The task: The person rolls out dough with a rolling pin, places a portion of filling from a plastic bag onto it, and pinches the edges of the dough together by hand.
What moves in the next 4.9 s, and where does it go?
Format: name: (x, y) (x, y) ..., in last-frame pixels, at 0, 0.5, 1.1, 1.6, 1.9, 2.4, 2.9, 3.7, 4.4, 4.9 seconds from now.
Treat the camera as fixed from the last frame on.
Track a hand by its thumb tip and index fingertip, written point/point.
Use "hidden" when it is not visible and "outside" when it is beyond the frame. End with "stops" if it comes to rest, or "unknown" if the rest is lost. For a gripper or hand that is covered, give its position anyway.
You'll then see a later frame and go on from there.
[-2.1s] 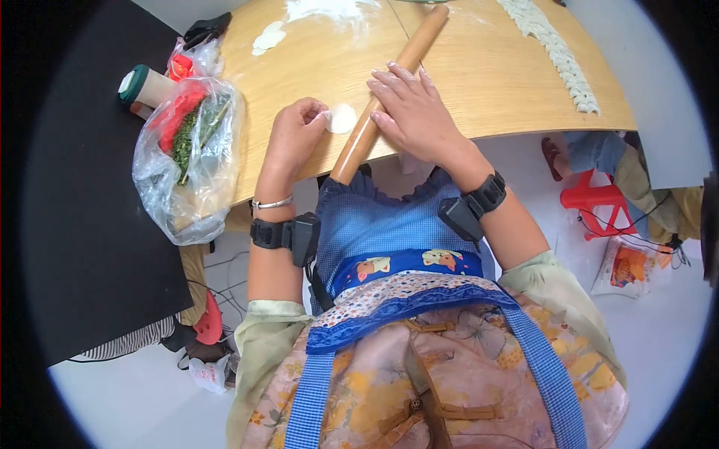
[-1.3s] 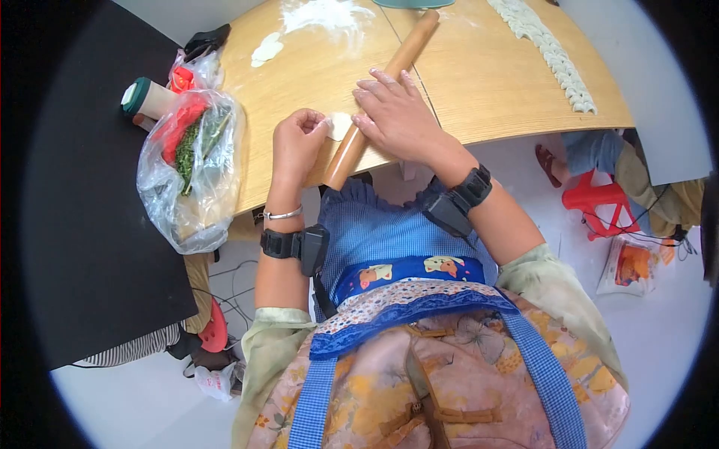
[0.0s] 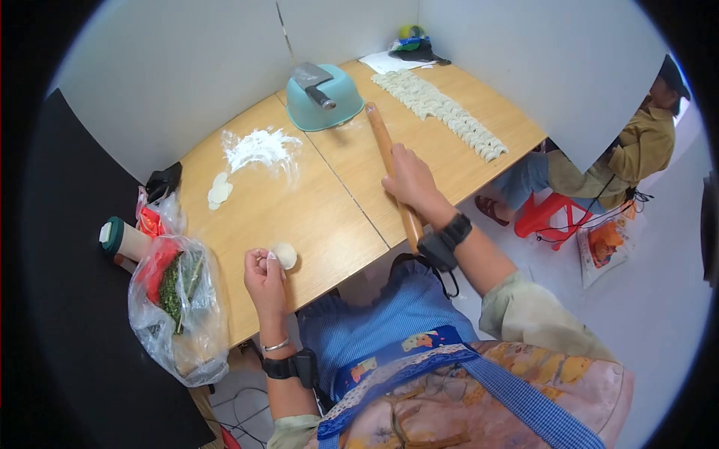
wooden rolling pin: (397, 176) (403, 128) (406, 137) stops
round dough wrapper: (284, 256) (285, 250) (285, 253) (320, 230) stops
bunch of dough wrappers: (219, 194) (219, 194) (219, 194) (219, 194) (219, 194) (224, 191) (231, 202) (261, 229) (314, 230) (310, 232)
left hand: (272, 254)/(270, 255) (267, 250)/(266, 251) (273, 248)/(272, 246) (228, 203)/(225, 209) (213, 190)/(206, 202) (221, 187)/(218, 190) (232, 197)/(227, 196) (258, 230)/(252, 227) (311, 225)/(308, 216) (297, 227)/(296, 209)
right hand: (389, 176)/(396, 157) (380, 129)/(378, 111) (282, 251)/(282, 251) (326, 191)/(333, 188) (327, 183)/(334, 184) stops

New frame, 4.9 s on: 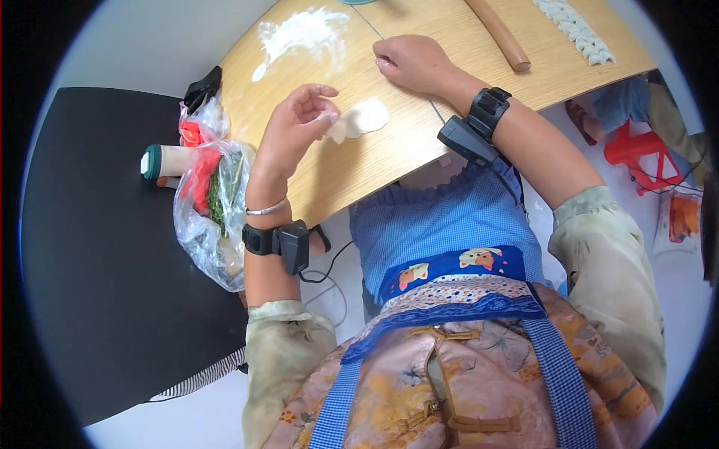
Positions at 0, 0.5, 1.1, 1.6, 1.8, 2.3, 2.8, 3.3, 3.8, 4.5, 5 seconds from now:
bunch of dough wrappers: (348, 123) (358, 128) (362, 124) (364, 118) (363, 117) (364, 124) (352, 115) stops
round dough wrapper: (259, 72) (259, 72) (259, 72) (259, 72) (259, 72) (259, 72) (259, 72) (259, 72) (261, 72) (288, 88) (343, 132)
left hand: (333, 118)/(334, 95) (368, 100)/(367, 93) (358, 107)/(362, 99) (360, 97)/(356, 89) (353, 90)/(349, 86) (350, 116)/(349, 109) (323, 110)/(322, 107) (309, 91)/(309, 92) (259, 71)/(255, 77) (289, 75)/(294, 77) (337, 130)/(334, 126)

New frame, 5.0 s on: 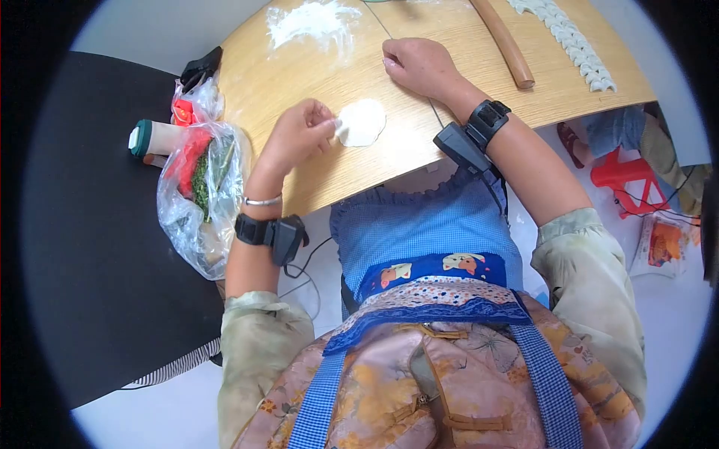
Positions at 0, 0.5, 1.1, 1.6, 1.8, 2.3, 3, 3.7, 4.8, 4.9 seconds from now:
round dough wrapper: (340, 127) (366, 86) hidden hidden hidden hidden hidden hidden hidden hidden
clear plastic bag of chopped green filling: (204, 194) (204, 194) (206, 194) (266, 121) (268, 114) (278, 106) (274, 112) (286, 110) (291, 119) (291, 119)
left hand: (336, 124)/(332, 120) (365, 82)/(347, 72) (238, 164)/(227, 154) (341, 93)/(322, 73) (304, 108)/(268, 87) (346, 128)/(333, 102) (341, 131)/(335, 114) (341, 139)/(338, 118) (345, 139)/(345, 116) (345, 140)/(345, 116)
right hand: (387, 58)/(393, 60) (389, 44)/(396, 47) (390, 49)/(395, 51) (390, 51)/(395, 54) (391, 52)/(396, 56) (393, 57)/(397, 61) (384, 54)/(393, 57) (387, 52)/(396, 53) (380, 91)/(382, 75) (380, 92)/(384, 78)

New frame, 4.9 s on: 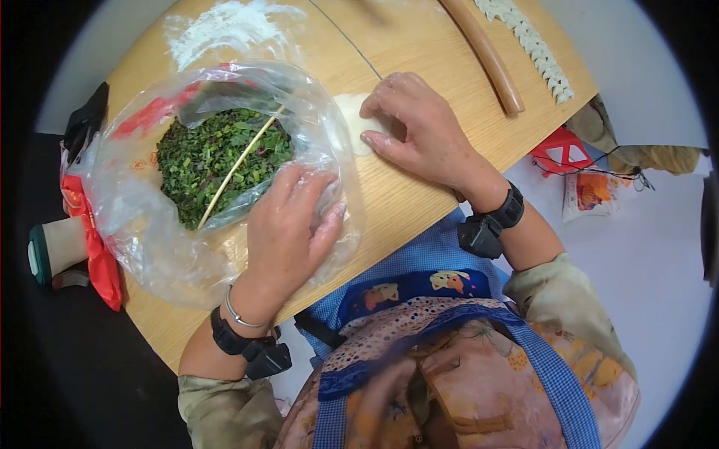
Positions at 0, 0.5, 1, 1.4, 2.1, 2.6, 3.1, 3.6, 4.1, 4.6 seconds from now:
round dough wrapper: hidden (366, 120) (367, 117) (365, 122) (355, 162) (261, 192) (190, 145) (192, 148) (192, 157) (199, 155)
left hand: (333, 212)/(330, 179) (332, 211)/(329, 180) (331, 211)/(328, 181) (331, 210)/(327, 182) (334, 220)/(305, 159) (283, 191)/(267, 190) (190, 153)/(197, 138) (191, 152)/(203, 137) (200, 153)/(208, 139) (214, 157)/(221, 140)
right hand: (371, 136)/(375, 115) (373, 133)/(378, 119) (377, 132)/(371, 112) (375, 124)/(376, 116) (370, 144)/(364, 141) (202, 148)/(207, 134) (239, 135)/(245, 122) (235, 134)/(241, 127) (219, 117)/(218, 109) (214, 143)/(214, 133)

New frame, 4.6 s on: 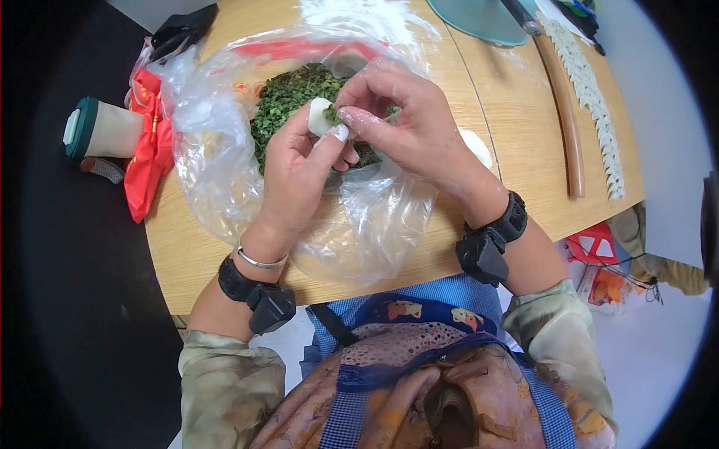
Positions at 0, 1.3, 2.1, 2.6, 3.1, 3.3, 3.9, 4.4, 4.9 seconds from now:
round dough wrapper: (324, 117) (325, 114) (332, 114) (327, 109) (331, 113) (330, 114) (302, 110) (321, 115) (330, 119)
portion of chopped green filling: (333, 114) (333, 111) (338, 118) (336, 116) (336, 114) (343, 111) (311, 103) (323, 113) (332, 114)
left hand: (340, 126)/(349, 115) (336, 121)/(351, 114) (326, 115)/(340, 99) (317, 112)/(337, 96) (324, 113)/(340, 98) (326, 114)/(338, 102) (297, 106)/(315, 93) (290, 101)/(332, 100) (297, 102)/(345, 103)
right hand: (350, 114)/(351, 105) (347, 114)/(335, 103) (358, 113)/(350, 94) (348, 124)/(354, 109) (355, 111)/(348, 92) (371, 101)/(361, 85) (377, 114)/(373, 111) (358, 107)/(351, 96) (367, 96)/(351, 79)

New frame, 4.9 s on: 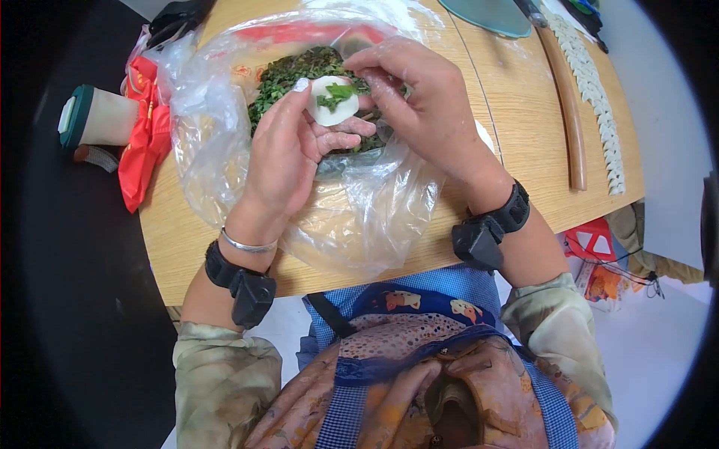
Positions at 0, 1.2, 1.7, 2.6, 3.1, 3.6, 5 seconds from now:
left hand: (299, 82)/(348, 86) (302, 85)/(348, 88) (300, 86)/(332, 86) (300, 80)/(335, 80) (323, 96)/(351, 84) (318, 90)/(343, 82) (315, 91)/(337, 82)
right hand: (372, 78)/(356, 60) (355, 94)/(348, 79) (385, 98)/(389, 97) (371, 88)/(369, 79) (347, 101)/(347, 91) (369, 88)/(362, 71) (365, 95)/(370, 83)

